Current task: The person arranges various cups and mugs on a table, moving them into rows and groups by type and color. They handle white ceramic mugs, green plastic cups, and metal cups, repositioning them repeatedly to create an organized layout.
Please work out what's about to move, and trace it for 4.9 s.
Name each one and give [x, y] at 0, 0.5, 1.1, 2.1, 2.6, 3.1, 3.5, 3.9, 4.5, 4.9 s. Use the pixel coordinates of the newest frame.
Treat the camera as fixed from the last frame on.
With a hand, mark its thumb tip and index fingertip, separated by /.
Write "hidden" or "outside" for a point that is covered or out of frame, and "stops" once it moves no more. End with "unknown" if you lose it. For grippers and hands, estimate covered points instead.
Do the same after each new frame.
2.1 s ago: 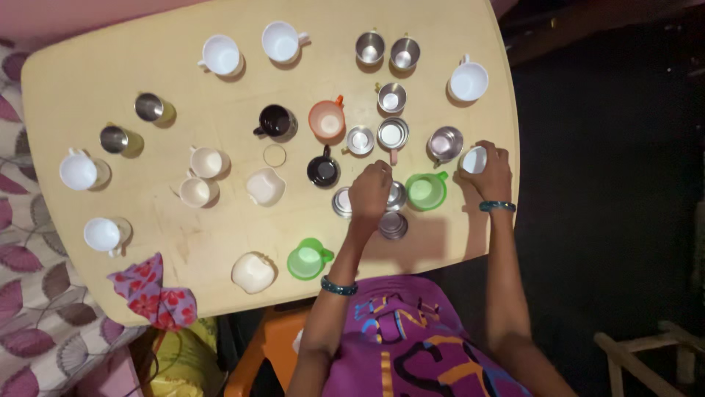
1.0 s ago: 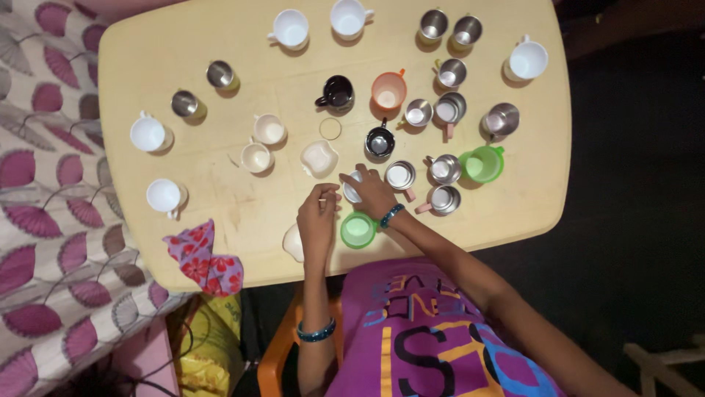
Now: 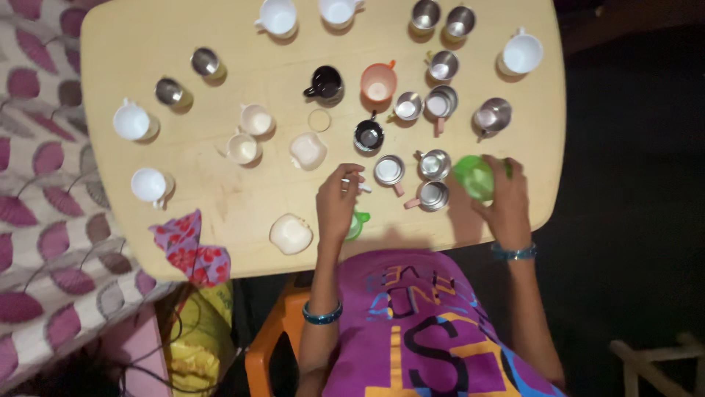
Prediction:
green plastic mug: [476, 178] [298, 187] [310, 178] stops
steel cup with metal handle: [492, 115] [492, 115] [492, 110] [410, 128] [258, 174] [255, 172] [264, 172] stops
steel cup with pink handle: [441, 101] [441, 101] [441, 101] [311, 147] [229, 193] [238, 197] [243, 193] stops
steel cup with yellow handle: [408, 106] [408, 106] [408, 106] [408, 106] [408, 106] [408, 106] [408, 106] [412, 99] [427, 108] [473, 121]
steel cup with yellow handle: [443, 65] [443, 65] [443, 65] [443, 65] [443, 65] [443, 65] [443, 65] [448, 58] [470, 107] [523, 145]
left hand: [356, 174]/[361, 169] [278, 181]/[282, 174] [335, 154]/[325, 135] [325, 167]/[323, 174] [235, 203]/[233, 202] [248, 206]/[246, 206] [308, 168]/[313, 156] [412, 113]/[395, 121] [424, 109]/[425, 123] [461, 108]/[460, 110]
right hand: [466, 203]/[480, 156] [300, 204]/[280, 173] [478, 119]/[499, 100] [394, 148]/[409, 98] [257, 192]/[237, 159] [248, 185]/[239, 158] [413, 107]/[422, 92] [450, 63]/[464, 50] [476, 116]/[491, 98] [522, 154]/[535, 134]

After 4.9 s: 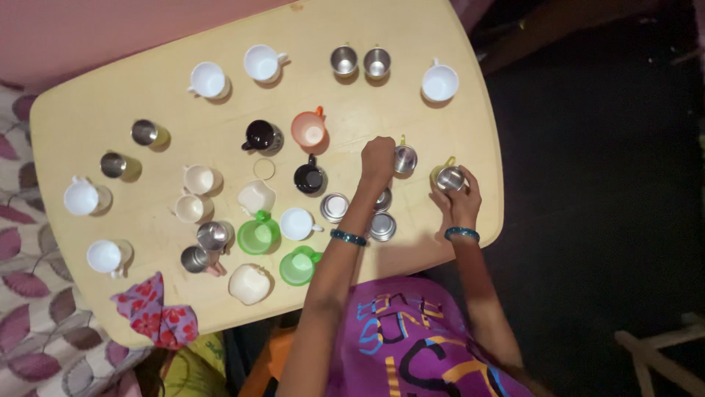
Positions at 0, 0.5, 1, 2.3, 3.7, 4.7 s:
white ceramic cup: [296, 223] [296, 223] [296, 223] [301, 220] [463, 135] [451, 142]
steel cup with yellow handle: [403, 160] [420, 166] [427, 163] [341, 164] [348, 153] [356, 157]
steel cup with yellow handle: [449, 179] [459, 175] [455, 180] [378, 152] [378, 152] [407, 167]
left hand: [389, 151]/[389, 153] [412, 150]/[414, 150] [422, 164]/[421, 156] [300, 234]/[290, 204] [351, 159]/[348, 146] [348, 153]/[354, 143]
right hand: [448, 188]/[458, 168] [455, 184]/[470, 167] [450, 192]/[464, 170] [389, 165]/[398, 148] [471, 157]/[471, 153] [410, 176]/[417, 168]

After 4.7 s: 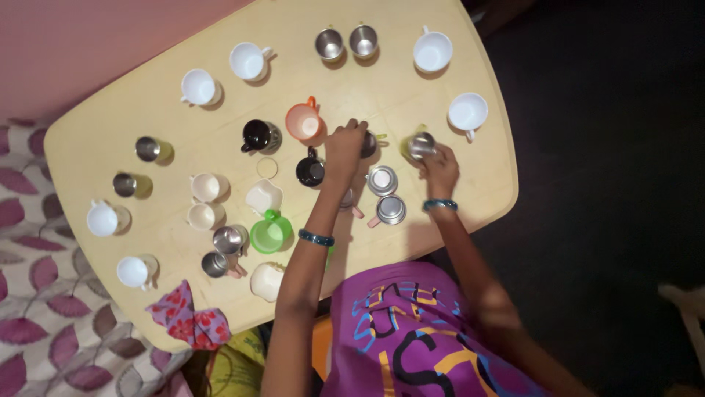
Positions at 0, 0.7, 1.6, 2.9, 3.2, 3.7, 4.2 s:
steel cup with yellow handle: [367, 143] [425, 161] [434, 161] stops
steel cup with yellow handle: [421, 146] [416, 205] [424, 203] stops
steel cup with pink handle: [390, 208] [390, 208] [390, 208] [295, 224] [239, 236] [202, 236] [201, 240]
steel cup with metal handle: [382, 180] [382, 180] [382, 180] [391, 176] [377, 174] [311, 205] [303, 197]
left hand: [358, 140]/[362, 129] [433, 151]/[430, 152] [395, 192]/[392, 175] [295, 251]/[298, 250] [243, 265]/[241, 259] [201, 267]/[198, 259] [197, 265]/[197, 262]
right hand: [426, 154]/[432, 145] [410, 218]/[403, 210] [438, 221]/[443, 221] [388, 190]/[373, 167] [374, 191]/[361, 165] [295, 225]/[295, 192] [288, 216]/[286, 189]

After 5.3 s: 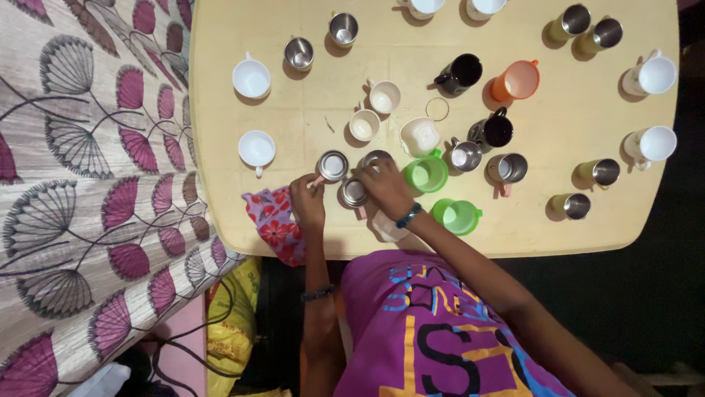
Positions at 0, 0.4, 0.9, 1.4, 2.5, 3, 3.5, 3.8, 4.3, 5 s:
green plastic mug: [425, 173] [425, 173] [425, 173] [425, 179] [429, 198] [528, 161] [526, 134] [467, 105] [422, 40] [404, 49]
green plastic mug: [455, 216] [455, 216] [455, 216] [457, 223] [481, 220] [603, 113] [609, 91] [593, 37] outside outside
left hand: [320, 182]/[314, 176] [327, 182]/[310, 171] [387, 189]/[386, 179] [444, 201]/[437, 188] [424, 192]/[421, 182] [527, 155]/[522, 144] [528, 131]/[522, 122] [469, 110]/[459, 100] [419, 46]/[412, 26] [400, 45]/[397, 30]
right hand: [367, 184]/[356, 170] [467, 159]/[467, 149] [504, 189]/[505, 181] [484, 224]/[480, 213] [514, 229]/[510, 220] [640, 120]/[637, 110] [649, 90]/[644, 78] [639, 25]/[632, 12] outside outside

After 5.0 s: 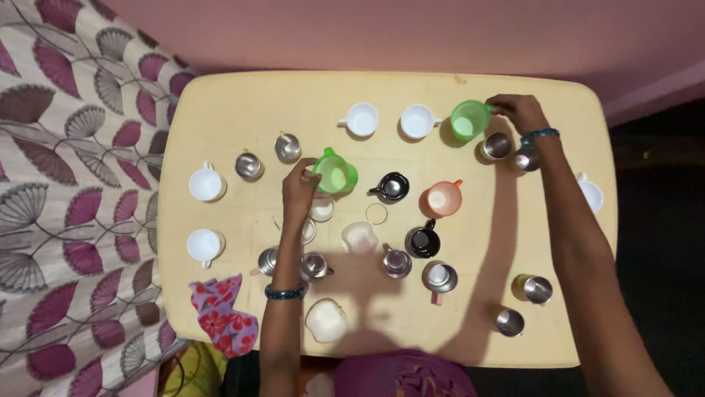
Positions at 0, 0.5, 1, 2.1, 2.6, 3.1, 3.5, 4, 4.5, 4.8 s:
green plastic mug: [334, 173] [338, 189] [341, 192] [356, 194] [345, 162] [331, 112] stops
green plastic mug: [468, 120] [471, 116] [470, 120] [472, 120] [476, 107] stops
small cream cup: [304, 230] [304, 230] [304, 230] [304, 230] [304, 230] [304, 230] [304, 230] [306, 209] [305, 200] [302, 201]
small cream cup: [322, 208] [322, 208] [322, 208] [322, 208] [322, 208] [322, 208] [322, 208] [321, 186] [338, 184] [341, 185]
left hand: [322, 176]/[320, 162] [325, 190]/[324, 177] [329, 193]/[328, 179] [342, 194]/[342, 179] [331, 166]/[326, 152] [289, 213]/[293, 208] [280, 247]/[287, 242] [291, 213]/[287, 204] [288, 208]/[283, 191] [283, 210]/[280, 192]
right hand: [497, 109]/[490, 101] [492, 99]/[483, 92] [499, 105]/[483, 100] [483, 109]/[478, 90] [360, 155]/[360, 146] [339, 98]/[337, 93] [338, 96]/[335, 91] [328, 189]/[323, 170] [346, 190]/[351, 176] [351, 192]/[356, 178]

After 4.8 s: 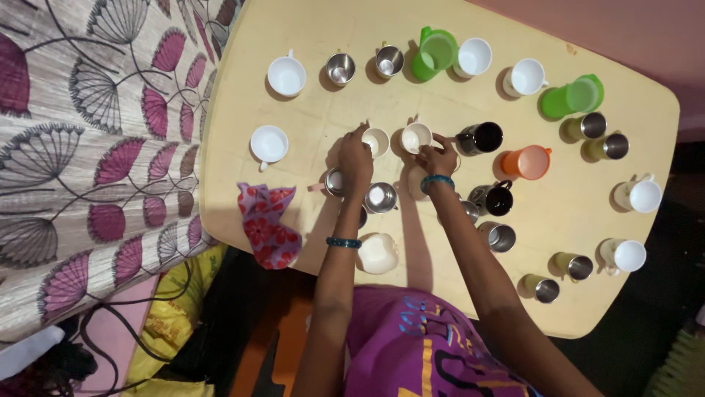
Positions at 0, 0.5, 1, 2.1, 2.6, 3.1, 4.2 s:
black mug: [483, 138] [486, 137] [479, 148] [480, 161] [479, 163] [483, 168] [484, 160]
black mug: [493, 200] [493, 200] [493, 200] [493, 200] [509, 213] [526, 203] [522, 192]
orange plastic mug: [527, 162] [527, 162] [527, 162] [596, 228] [590, 230] stops
left hand: [362, 145]/[364, 125] [367, 146]/[352, 125] [450, 181]/[448, 167] [481, 166]/[484, 156] [483, 164]/[489, 156] [490, 168]/[494, 160] [437, 229]/[435, 219]
right hand: [423, 148]/[431, 136] [462, 144]/[470, 134] [475, 162]/[474, 156] [570, 224]/[589, 211] [522, 218]/[523, 207] [545, 208]/[549, 199] [603, 244]/[609, 239]

